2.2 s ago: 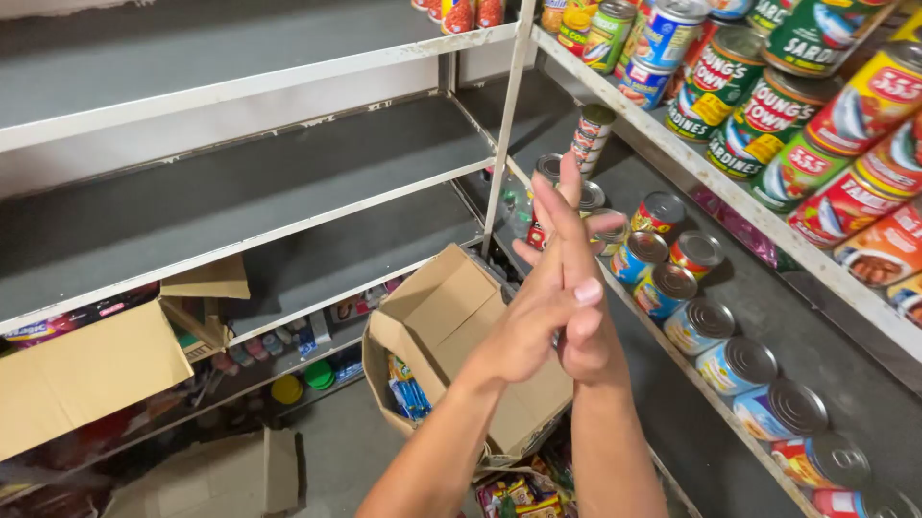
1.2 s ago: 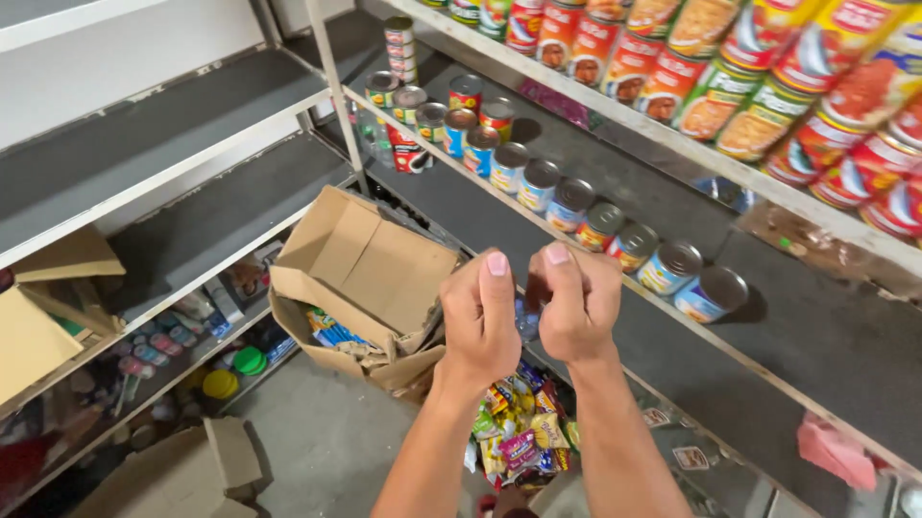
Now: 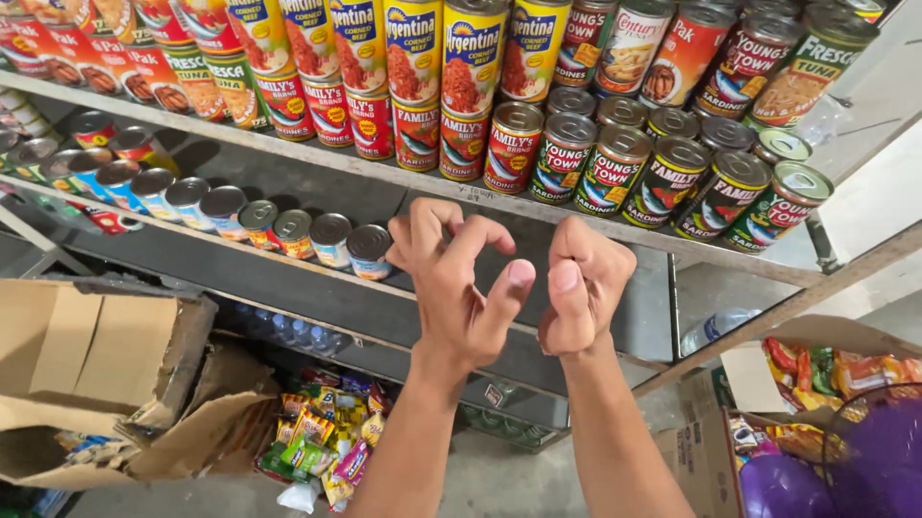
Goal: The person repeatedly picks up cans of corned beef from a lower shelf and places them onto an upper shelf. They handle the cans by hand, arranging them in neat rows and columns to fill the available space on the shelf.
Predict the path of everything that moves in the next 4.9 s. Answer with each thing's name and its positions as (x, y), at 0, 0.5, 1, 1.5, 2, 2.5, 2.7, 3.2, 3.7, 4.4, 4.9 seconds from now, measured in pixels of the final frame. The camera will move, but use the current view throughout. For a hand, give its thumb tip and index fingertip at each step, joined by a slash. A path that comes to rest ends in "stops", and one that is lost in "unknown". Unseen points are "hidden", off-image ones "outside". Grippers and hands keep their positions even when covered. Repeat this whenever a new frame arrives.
yellow Argentina corned beef can: (471, 60) (471, 60) (471, 60) (485, 57) (484, 70) (485, 75) (471, 84) (396, 227) (314, 344) outside outside
yellow Argentina corned beef can: (534, 50) (534, 50) (534, 50) (534, 50) (545, 44) (541, 48) (555, 46) (529, 196) (430, 281) (53, 409) outside
left hand: (530, 267)/(503, 254) (454, 168)/(429, 120) (497, 97)/outside (503, 75)/(496, 18) (502, 100)/(499, 44) (497, 102)/(494, 60) (498, 114)/(458, 74) (384, 212)/(397, 156) (199, 332)/(305, 280) outside outside
right hand: (560, 268)/(567, 276) (488, 158)/(509, 146) (535, 90)/(565, 17) (539, 59)/outside (526, 63)/(567, 6) (529, 81)/(575, 29) (527, 69)/(606, 35) (564, 175)/(535, 133) (455, 222)/(369, 250) outside outside

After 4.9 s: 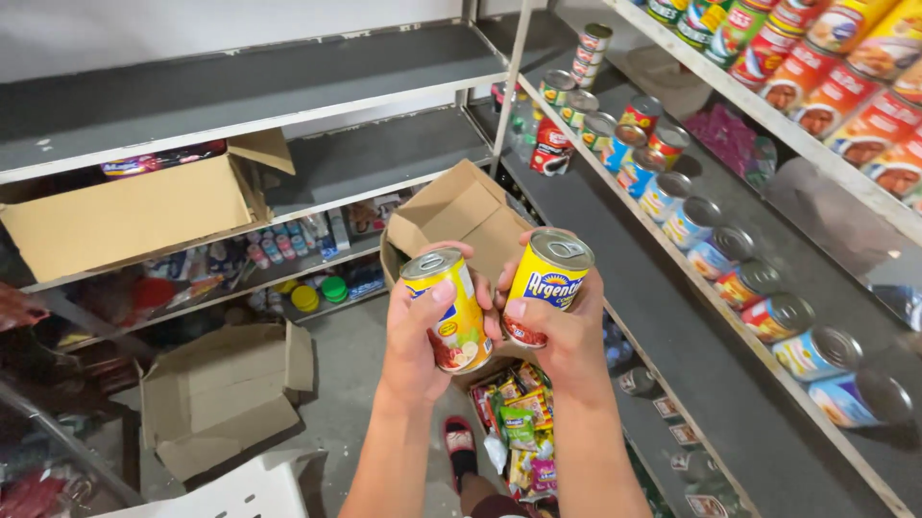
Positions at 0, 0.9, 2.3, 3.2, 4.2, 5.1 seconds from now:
yellow Argentina corned beef can: (447, 311) (434, 69) outside outside outside outside
yellow Argentina corned beef can: (546, 288) (486, 15) outside outside outside outside
left hand: (445, 288)/(468, 252) (450, 51)/(445, 37) outside outside outside outside
right hand: (517, 306)/(528, 241) (480, 52)/(494, 23) outside outside outside outside

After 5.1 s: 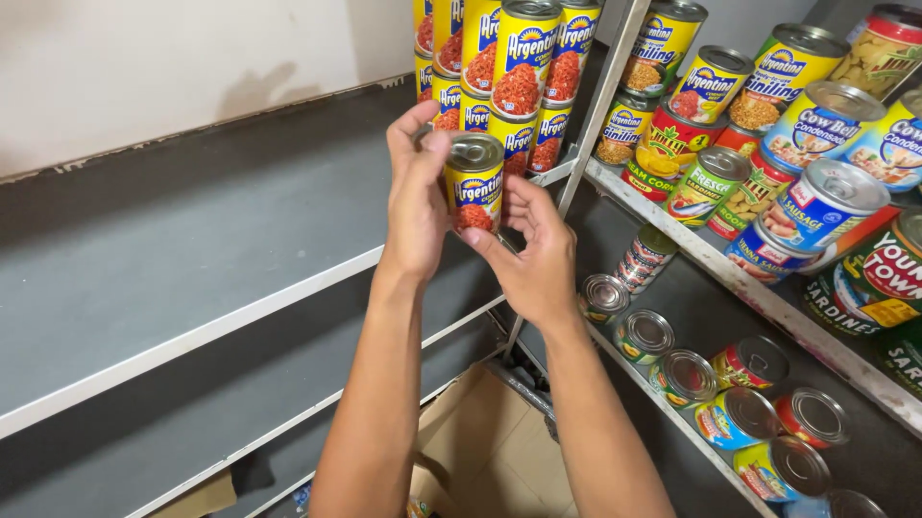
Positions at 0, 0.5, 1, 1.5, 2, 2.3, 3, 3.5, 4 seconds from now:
yellow Argentina corned beef can: (474, 184) (483, 160) (493, 161) (544, 169) (543, 155) stops
left hand: (422, 137)/(434, 107) (494, 178)/(463, 122) (494, 181)/(470, 123) (522, 178)/(501, 143) (501, 168)/(477, 136) (502, 170)/(477, 131) (495, 165)/(467, 124) (487, 173)/(454, 97) (488, 180)/(457, 97)
right hand: (465, 231)/(497, 177) (477, 205)/(505, 159) (480, 197)/(521, 158) (506, 199)/(543, 161) (511, 184)/(545, 144) stops

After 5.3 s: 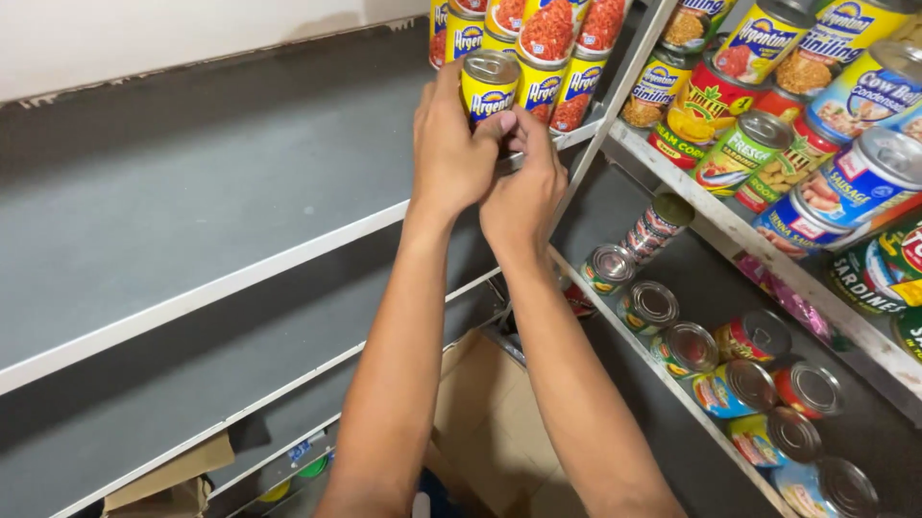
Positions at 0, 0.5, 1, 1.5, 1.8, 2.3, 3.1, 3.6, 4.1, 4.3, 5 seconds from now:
yellow Argentina corned beef can: (490, 94) (491, 88) (479, 134) (479, 134) (479, 134) hidden hidden hidden hidden hidden hidden
left hand: (506, 125)/(472, 71) (495, 92)/(458, 40) (792, 437)/(817, 355) outside outside outside unknown
right hand: (492, 139)/(513, 109) (522, 196)/(534, 170) (794, 467)/(759, 333) outside outside outside unknown

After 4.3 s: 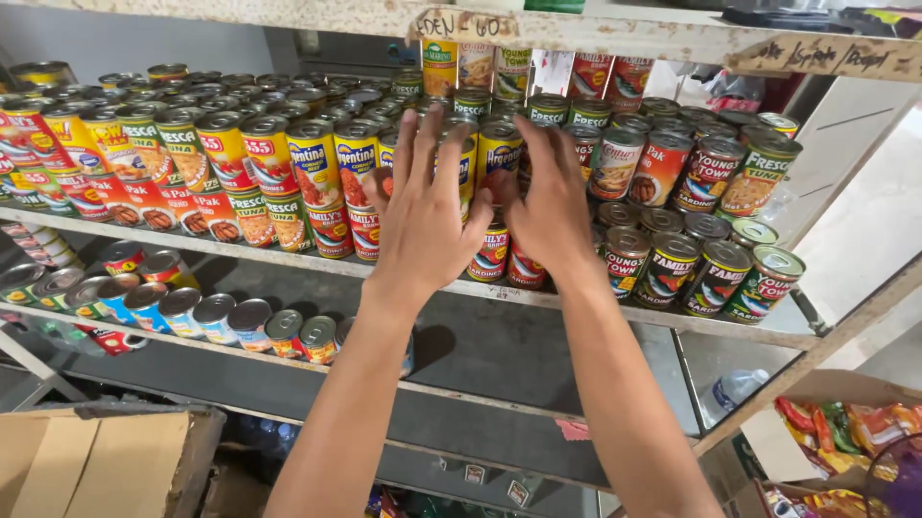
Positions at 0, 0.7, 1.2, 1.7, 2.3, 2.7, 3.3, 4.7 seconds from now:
yellow Argentina corned beef can: (498, 158) (514, 152) (460, 264) (252, 360) outside outside outside outside
left hand: (486, 194)/(462, 126) (459, 213)/(456, 126) (438, 308)/(411, 251) (247, 425)/(234, 354) outside outside outside outside
right hand: (507, 174)/(521, 117) (506, 162)/(537, 143) (471, 272)/(509, 244) (227, 379)/(257, 303) outside outside outside outside

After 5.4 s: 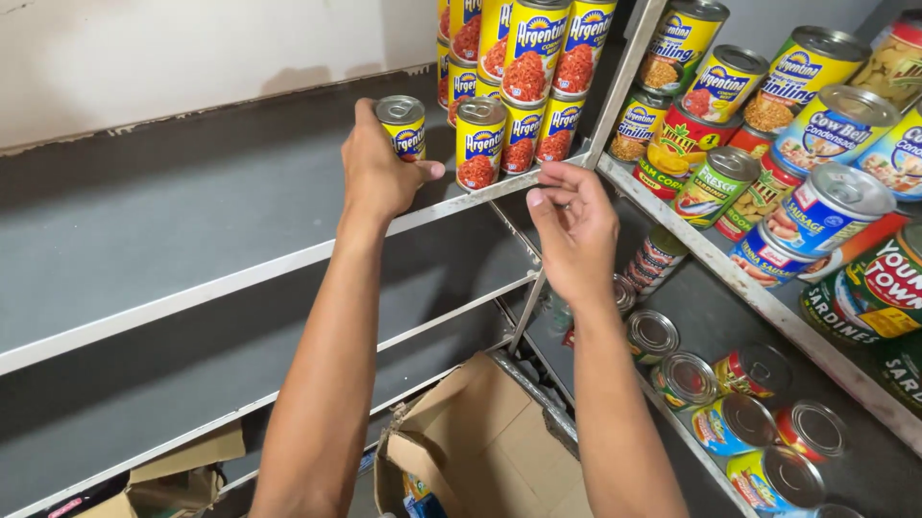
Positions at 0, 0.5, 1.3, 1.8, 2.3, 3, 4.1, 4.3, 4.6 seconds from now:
yellow Argentina corned beef can: (582, 46) (582, 46) (582, 46) (582, 46) (582, 46) (579, 77) (566, 51) stops
left hand: (443, 170)/(383, 113) (412, 34)/(408, 50) (428, 34)/(447, 86) (403, 21)/(414, 42) (495, 161)/(481, 145) (431, 135)/(368, 109) (418, 126)/(377, 120) stops
right hand: (533, 195)/(546, 168) (531, 167)/(556, 140) (518, 165)/(548, 136) (520, 168)/(551, 143) (540, 157)/(565, 138) (542, 156)/(578, 124) (545, 146)/(565, 117) stops

